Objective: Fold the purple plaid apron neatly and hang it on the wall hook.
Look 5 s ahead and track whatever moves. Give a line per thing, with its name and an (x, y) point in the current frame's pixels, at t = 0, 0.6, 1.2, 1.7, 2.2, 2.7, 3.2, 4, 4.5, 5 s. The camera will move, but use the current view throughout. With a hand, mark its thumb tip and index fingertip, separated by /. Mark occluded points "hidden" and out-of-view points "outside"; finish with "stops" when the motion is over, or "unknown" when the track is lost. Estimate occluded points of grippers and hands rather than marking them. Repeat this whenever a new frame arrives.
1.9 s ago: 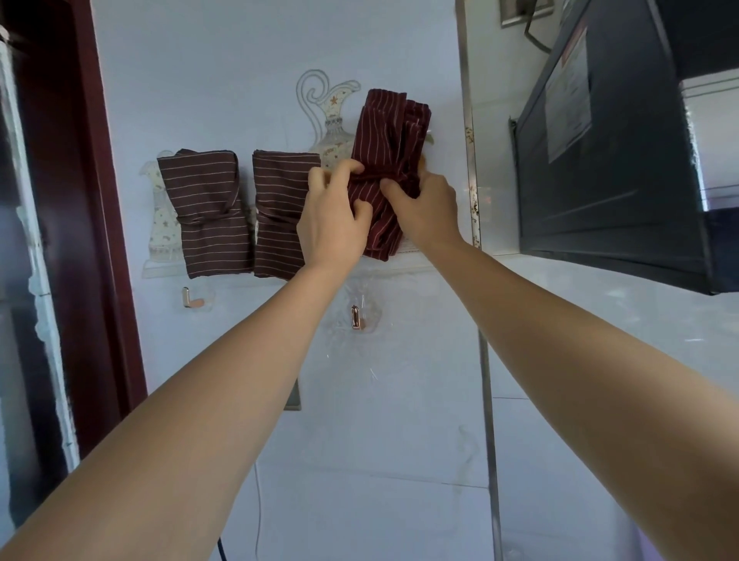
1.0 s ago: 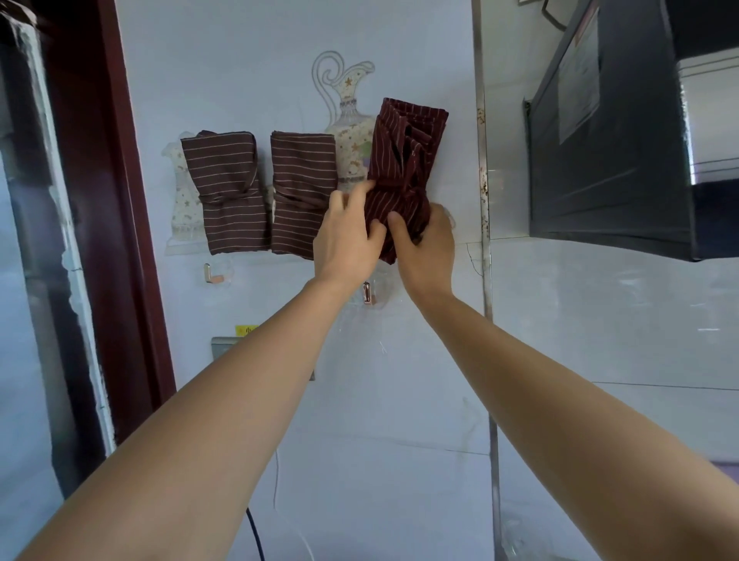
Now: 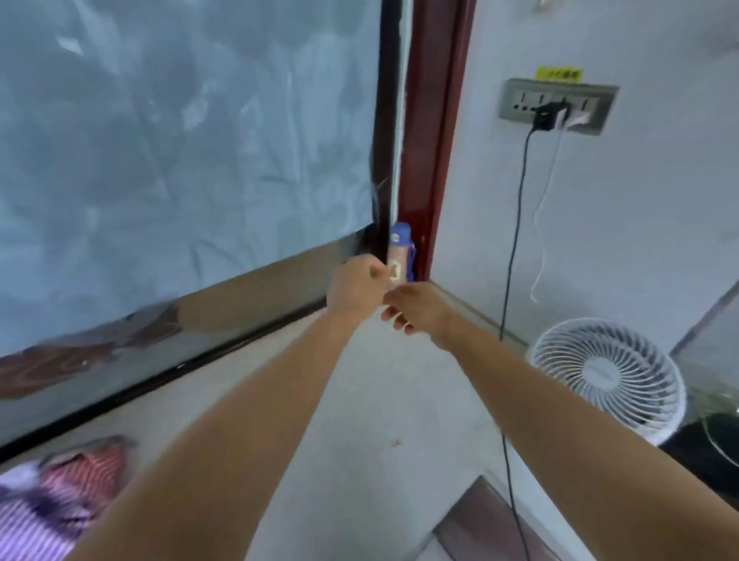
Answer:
purple plaid apron: (32, 526) (32, 526) outside outside outside outside outside outside (218, 556) (210, 511)
left hand: (383, 273)/(389, 278) outside outside outside outside outside outside outside outside (157, 542)/(128, 535)
right hand: (389, 298)/(384, 306) outside outside outside (203, 529)/(194, 543) outside/(202, 559) (290, 489)/(301, 492) (316, 471)/(327, 470) (303, 510)/(302, 477) (266, 423)/(259, 410)

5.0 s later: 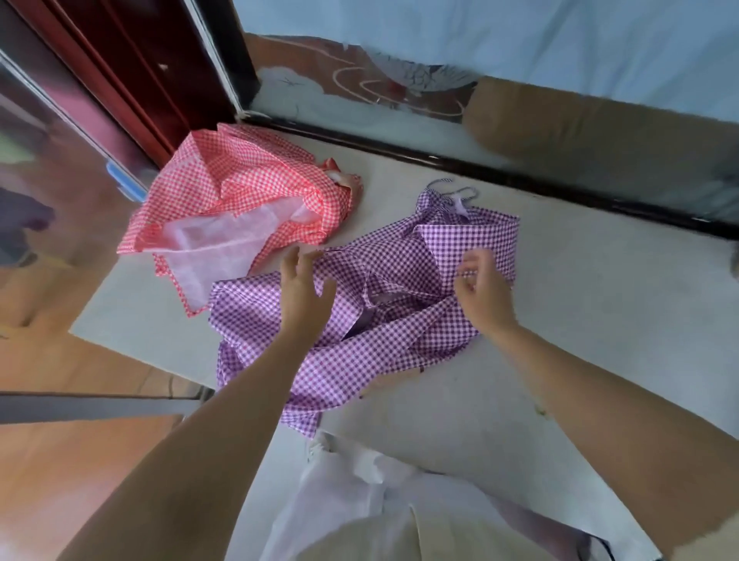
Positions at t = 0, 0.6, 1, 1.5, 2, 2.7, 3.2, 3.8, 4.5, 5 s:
purple plaid apron: (369, 310) (379, 326) (370, 329) (381, 322) (378, 304) (395, 290) (399, 288) (394, 307) (406, 303) (417, 292)
left hand: (333, 279)/(323, 256) (366, 369)/(354, 346) (347, 395)/(337, 372) (367, 413)/(363, 364) (286, 319)/(253, 311) (333, 317)/(334, 300) (318, 313)/(327, 330) (322, 308)/(331, 314) (419, 336)/(405, 334) (430, 329)/(420, 341)
right hand: (459, 276)/(464, 260) (439, 412)/(456, 405) (378, 394)/(388, 386) (452, 348)/(467, 321) (402, 304)/(403, 312) (384, 334)/(386, 317) (395, 330)/(348, 313) (436, 304)/(434, 321) (426, 301)/(419, 295) (408, 296)/(414, 272)

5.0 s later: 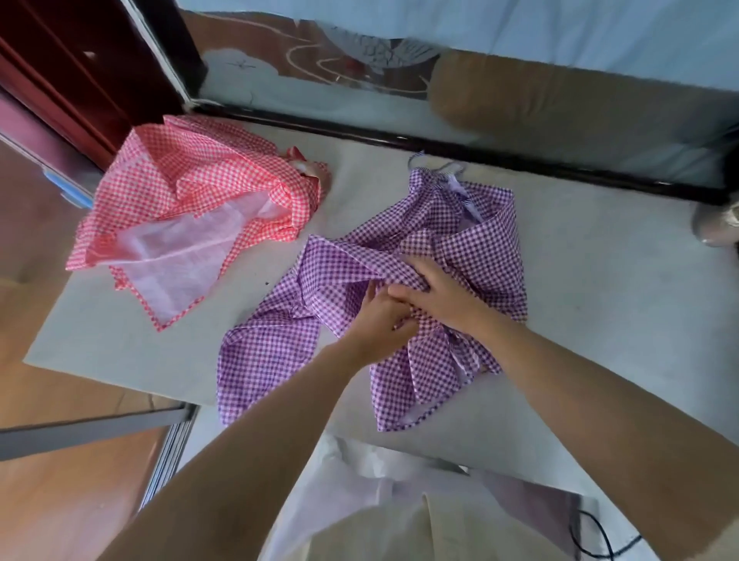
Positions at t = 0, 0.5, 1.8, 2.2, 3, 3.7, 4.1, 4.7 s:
purple plaid apron: (398, 283) (419, 292) (451, 310) (448, 306) (451, 288) (412, 309) (419, 313) (427, 412)
left hand: (415, 321)/(406, 333) (371, 300)/(369, 290) (447, 243)/(471, 249) (403, 248)/(405, 254) (413, 179)/(401, 192) (359, 236)/(364, 239) (392, 234)/(405, 225) (396, 328)/(411, 321)
right hand: (390, 288)/(393, 263) (453, 263)/(471, 222) (422, 320)/(460, 291) (530, 262)/(528, 268) (481, 200)/(484, 209) (402, 224)/(404, 226) (421, 231)/(420, 222) (414, 348)/(415, 345)

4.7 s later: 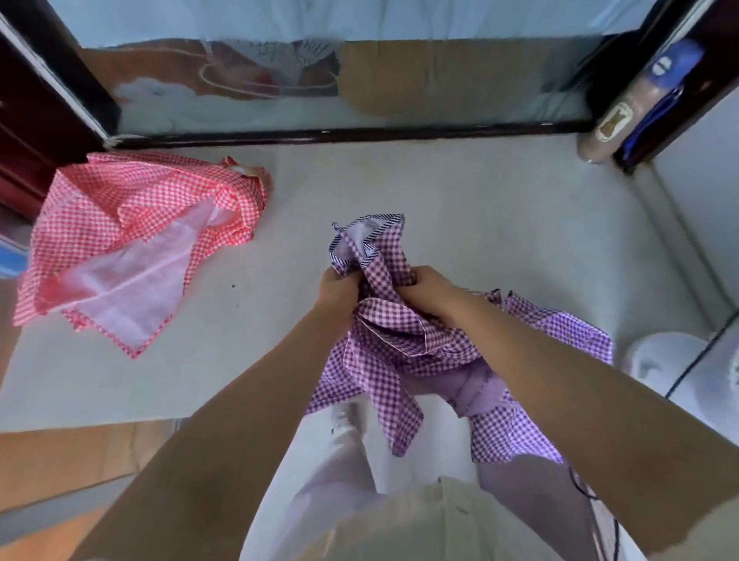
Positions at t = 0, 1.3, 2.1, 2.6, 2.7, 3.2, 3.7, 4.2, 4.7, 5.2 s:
purple plaid apron: (410, 341) outside outside outside outside outside outside outside outside outside
left hand: (364, 276)/(374, 265) outside outside outside outside outside/(251, 547) outside outside outside/(180, 549) outside
right hand: (384, 290)/(385, 292) outside outside outside/(369, 552) outside/(376, 557) (406, 513)/(396, 514) outside/(280, 537) outside outside outside

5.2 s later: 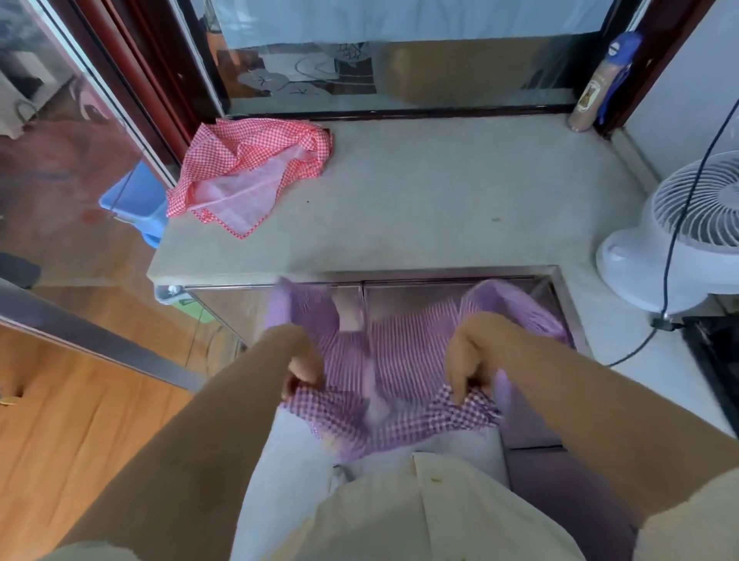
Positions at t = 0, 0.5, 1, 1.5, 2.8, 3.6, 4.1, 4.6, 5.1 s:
purple plaid apron: (398, 364) (371, 342) (372, 312) (377, 355) (394, 348) (387, 342) (393, 341) (415, 333) (411, 349)
left hand: (314, 378)/(309, 390) (290, 250)/(301, 257) (325, 236)/(328, 243) (304, 289)/(316, 291) (338, 290)/(351, 291) (331, 244)/(334, 258) (355, 279)/(342, 294) (301, 284)/(282, 299) (372, 309)/(376, 290)
right hand: (449, 392)/(466, 401) (437, 248)/(446, 258) (421, 244)/(426, 258) (410, 287)/(412, 283) (390, 287)/(368, 287) (388, 274)/(390, 284) (376, 290)/(375, 289) (415, 282)/(416, 283) (407, 296)/(396, 292)

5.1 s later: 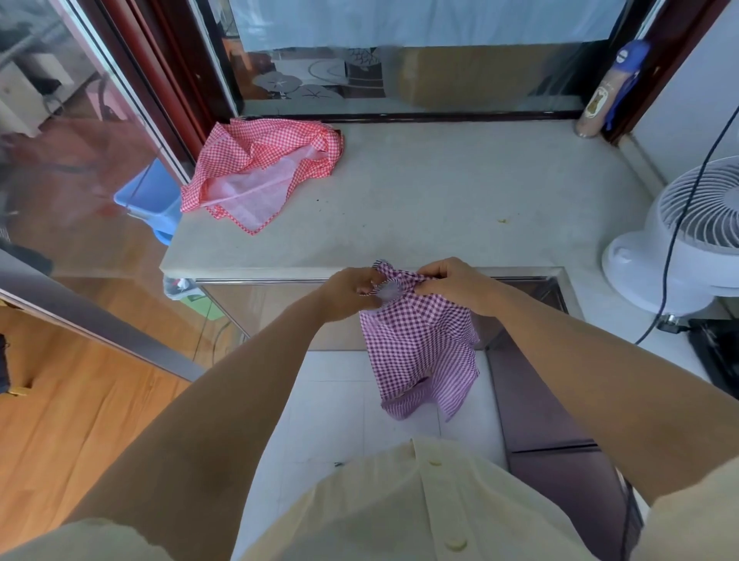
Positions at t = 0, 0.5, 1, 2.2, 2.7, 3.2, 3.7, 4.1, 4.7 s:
purple plaid apron: (418, 341) (415, 345) (424, 350) (313, 355) (321, 385) (298, 372) (284, 361) (277, 354) (332, 345)
left hand: (381, 301)/(385, 283) (350, 284)/(340, 290) (385, 318)/(356, 242) (317, 278)/(329, 282) (275, 277)/(287, 280) (278, 286)/(285, 293) (268, 286)/(276, 295) (226, 281)/(226, 284) (272, 263)/(273, 251)
right hand: (416, 290)/(404, 286) (431, 284)/(420, 285) (412, 290)/(406, 287) (334, 315)/(327, 310) (376, 410)/(379, 380) (319, 364)/(320, 317) (312, 325)/(313, 318) (333, 308)/(335, 318) (350, 328)/(357, 337)

